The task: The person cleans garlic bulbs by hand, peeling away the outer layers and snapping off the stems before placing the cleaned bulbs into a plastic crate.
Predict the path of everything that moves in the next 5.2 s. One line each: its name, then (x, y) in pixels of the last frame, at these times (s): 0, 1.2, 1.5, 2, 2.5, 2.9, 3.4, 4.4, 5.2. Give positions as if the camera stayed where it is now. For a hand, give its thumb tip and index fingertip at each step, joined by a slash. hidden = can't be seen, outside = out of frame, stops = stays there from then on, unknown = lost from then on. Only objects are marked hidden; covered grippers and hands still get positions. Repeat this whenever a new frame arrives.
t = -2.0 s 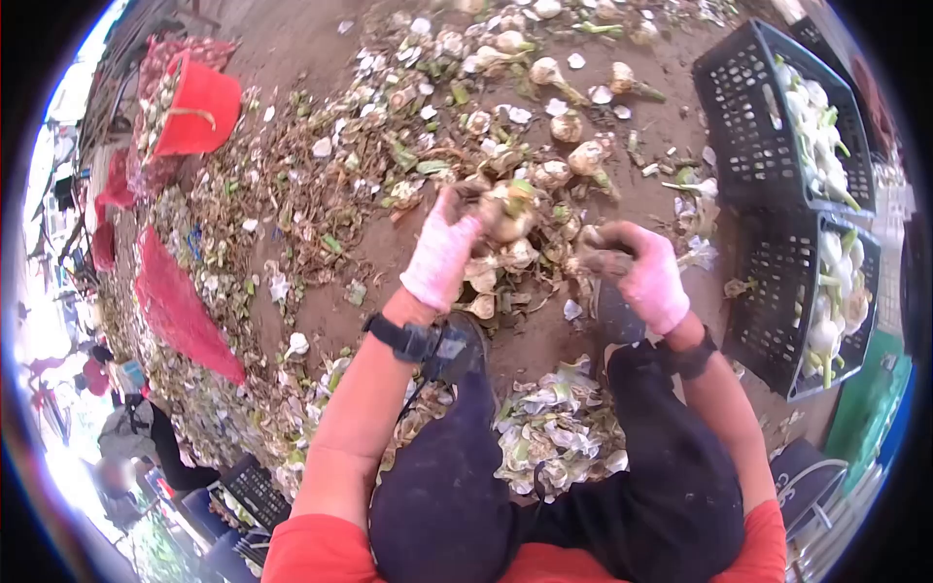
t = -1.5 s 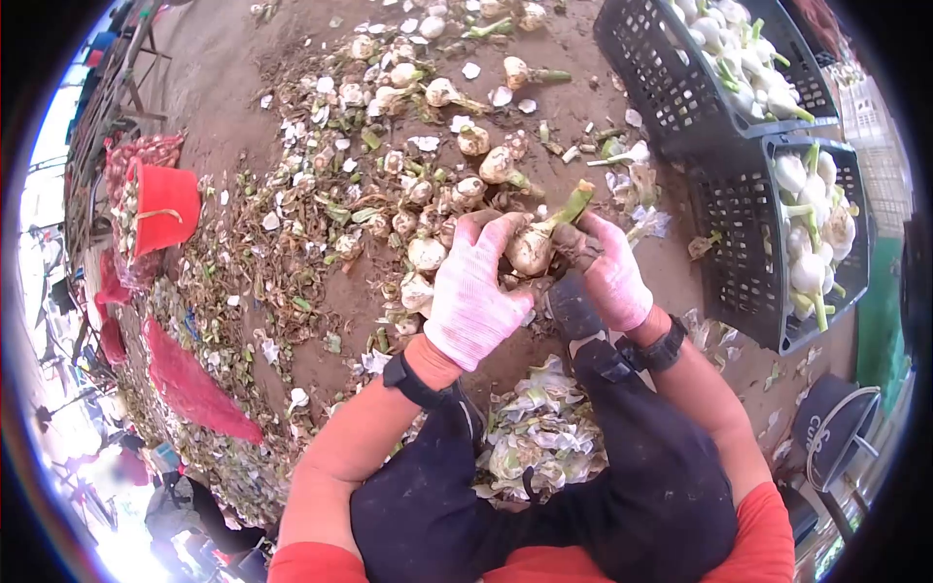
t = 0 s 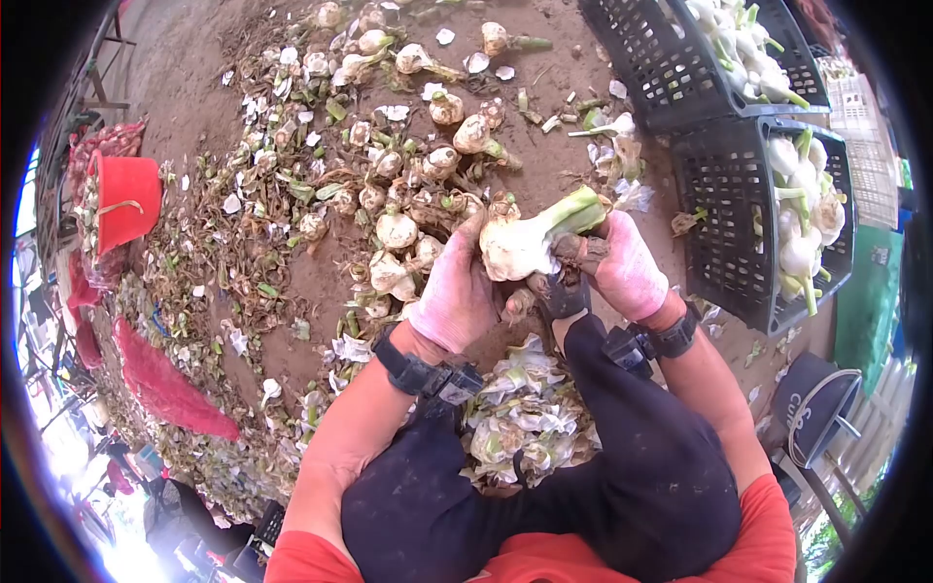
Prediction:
garlic bulb with green stem: (513, 248) (547, 254) (540, 258) (548, 284) (542, 284) (549, 291) (712, 202) hidden hidden
round garlic bulb with green stem: (395, 230) (395, 230) (395, 230) (395, 230) (395, 230) (395, 230) (390, 231) (509, 238) (498, 232)
left hand: (467, 210)/(532, 222) (552, 284)/(539, 226) (534, 263)/(537, 235) (538, 288)/(554, 256) (560, 311)/(550, 277) (556, 320)/(553, 273) (417, 243)/(385, 212) (541, 279)/(488, 206) (517, 256)/(490, 204)
right hand: (558, 243)/(547, 235) (581, 265)/(576, 228) (576, 261)/(577, 241) (612, 241)/(603, 228) (578, 291)/(573, 272) (600, 241)/(608, 229) (713, 217)/(679, 192) (542, 216)/(539, 210) (556, 243)/(545, 224)

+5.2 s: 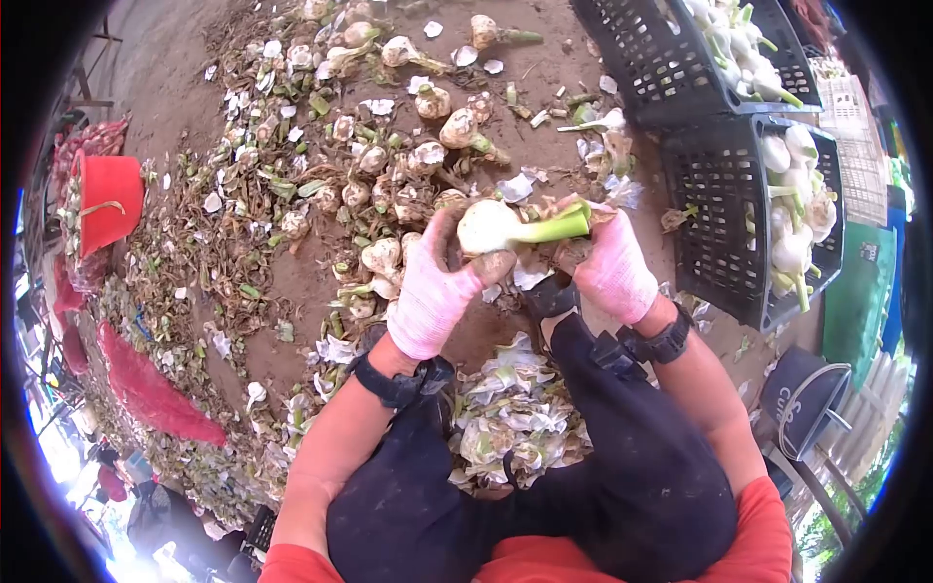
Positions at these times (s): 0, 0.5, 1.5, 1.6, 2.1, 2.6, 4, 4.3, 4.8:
round garlic bulb with green stem: (490, 229) (539, 259) (541, 280) (535, 274) (533, 284) (541, 304) (626, 318) stops
garlic bulb with green stem: (382, 257) (382, 257) (382, 257) (382, 257) (382, 257) (382, 257) (450, 254) (479, 261) (483, 270)
left hand: (509, 254)/(480, 200) (542, 289)/(528, 232) (540, 302)/(552, 260) (543, 304)/(543, 253) (551, 311)/(543, 276) (556, 342)/(551, 288) (479, 266)/(458, 215) (504, 286)/(482, 213) (512, 290)/(490, 230)
right hand: (549, 241)/(537, 221) (601, 258)/(593, 211) (621, 235)/(608, 217) (616, 244)/(599, 216) (577, 293)/(562, 271) (599, 241)/(582, 217) (510, 251)/(508, 218) (509, 235)/(509, 210) (528, 249)/(520, 233)

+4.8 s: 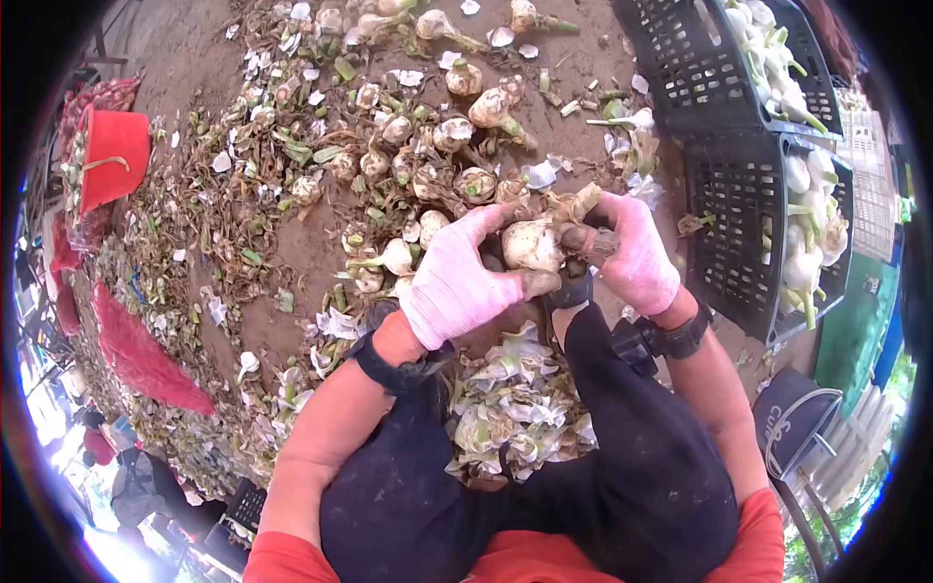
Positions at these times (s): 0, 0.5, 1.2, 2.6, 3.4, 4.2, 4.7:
garlic bulb with green stem: (531, 246) (533, 238) (556, 253) (560, 281) (557, 301) (551, 298) (547, 306)
left hand: (539, 275)/(521, 211) (512, 212)/(546, 218) (569, 291)/(550, 223) (558, 307)/(559, 249) (568, 329)/(566, 286) (571, 334)/(566, 279) (554, 336)/(559, 283)
right hand: (562, 234)/(553, 217) (573, 234)/(562, 225) (613, 250)/(600, 208) (624, 255)/(613, 236) (601, 304)/(595, 288) (592, 305)/(586, 288) (592, 288)/(586, 280)

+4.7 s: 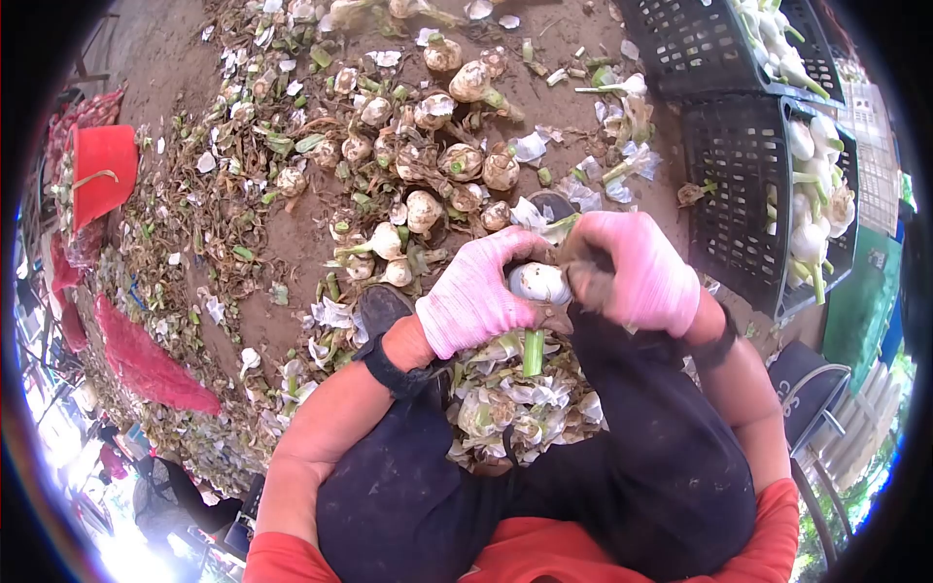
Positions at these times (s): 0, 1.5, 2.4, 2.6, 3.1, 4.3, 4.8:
round garlic bulb with green stem: (642, 290) (642, 290) (642, 290) (642, 290) (782, 268) hidden hidden
garlic bulb with green stem: (538, 284) (532, 262) (824, 231) (823, 264) hidden hidden hidden
large garlic bulb with thick stem: (469, 83) (469, 83) (469, 83) (469, 83) (469, 83) (524, 191) (518, 221)
left hand: (546, 316)/(551, 260) (544, 295)/(532, 226) (700, 304)/(714, 174) (606, 264)/(596, 190) (395, 174)/(379, 149) (544, 227)/(517, 142) (530, 258)/(511, 177)
right hand: (585, 264)/(578, 256) (610, 223)/(598, 194) (841, 284)/(827, 229) (729, 291)/(725, 260) (779, 291)/(798, 257) (545, 174)/(549, 154) (558, 204)/(552, 188)

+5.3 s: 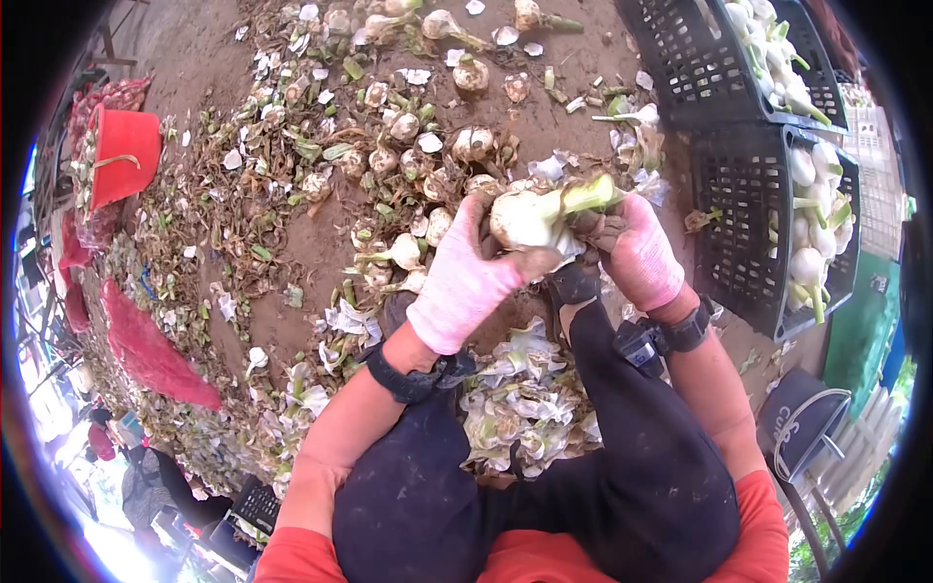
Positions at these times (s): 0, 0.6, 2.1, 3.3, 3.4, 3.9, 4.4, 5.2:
large garlic bulb with thick stem: (523, 220) (556, 259) (554, 256) (558, 293) (567, 303) (555, 291) (744, 217) (827, 160)
garlic bulb with slim green stem: (472, 144) (472, 144) (472, 144) (472, 144) (472, 144) (472, 144) (506, 175) (558, 229)
left hand: (556, 249)/(517, 189) (566, 306)/(558, 227) (551, 265)/(553, 230) (582, 334)/(572, 269) (581, 344)/(575, 276) (567, 323)/(532, 204) (484, 180)/(502, 131) (581, 269)/(544, 189)
right hand: (575, 217)/(559, 203) (635, 221)/(627, 178) (603, 267)/(594, 241) (584, 271)/(580, 260) (599, 241)/(589, 226) (614, 214)/(606, 196) (796, 232)/(748, 191) (576, 223)/(579, 206)

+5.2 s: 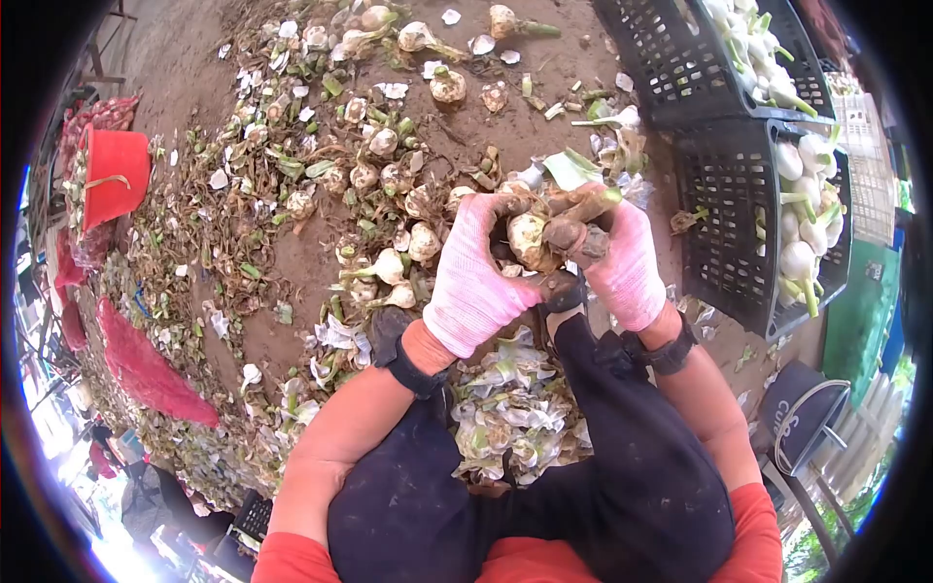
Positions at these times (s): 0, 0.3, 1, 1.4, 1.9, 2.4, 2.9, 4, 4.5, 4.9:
garlic bulb with slim green stem: (534, 240) (521, 238) (514, 244) (538, 253) (555, 257) (541, 260) (539, 270) (546, 289) (548, 295) (530, 270)
left hand: (559, 279)/(518, 201) (553, 278)/(503, 203) (510, 249)/(499, 218) (542, 278)/(536, 228) (559, 281)/(557, 233) (545, 282)/(535, 243) (529, 268)/(536, 239) (544, 295)/(552, 259) (528, 283)/(560, 263) (543, 286)/(532, 238)
right hand: (550, 235)/(553, 217) (545, 235)/(545, 219) (557, 259)/(553, 229) (584, 239)/(583, 214) (592, 267)/(589, 229) (569, 279)/(568, 241) (569, 268)/(575, 238) (585, 290)/(582, 270) (625, 257)/(597, 237) (566, 282)/(550, 246)

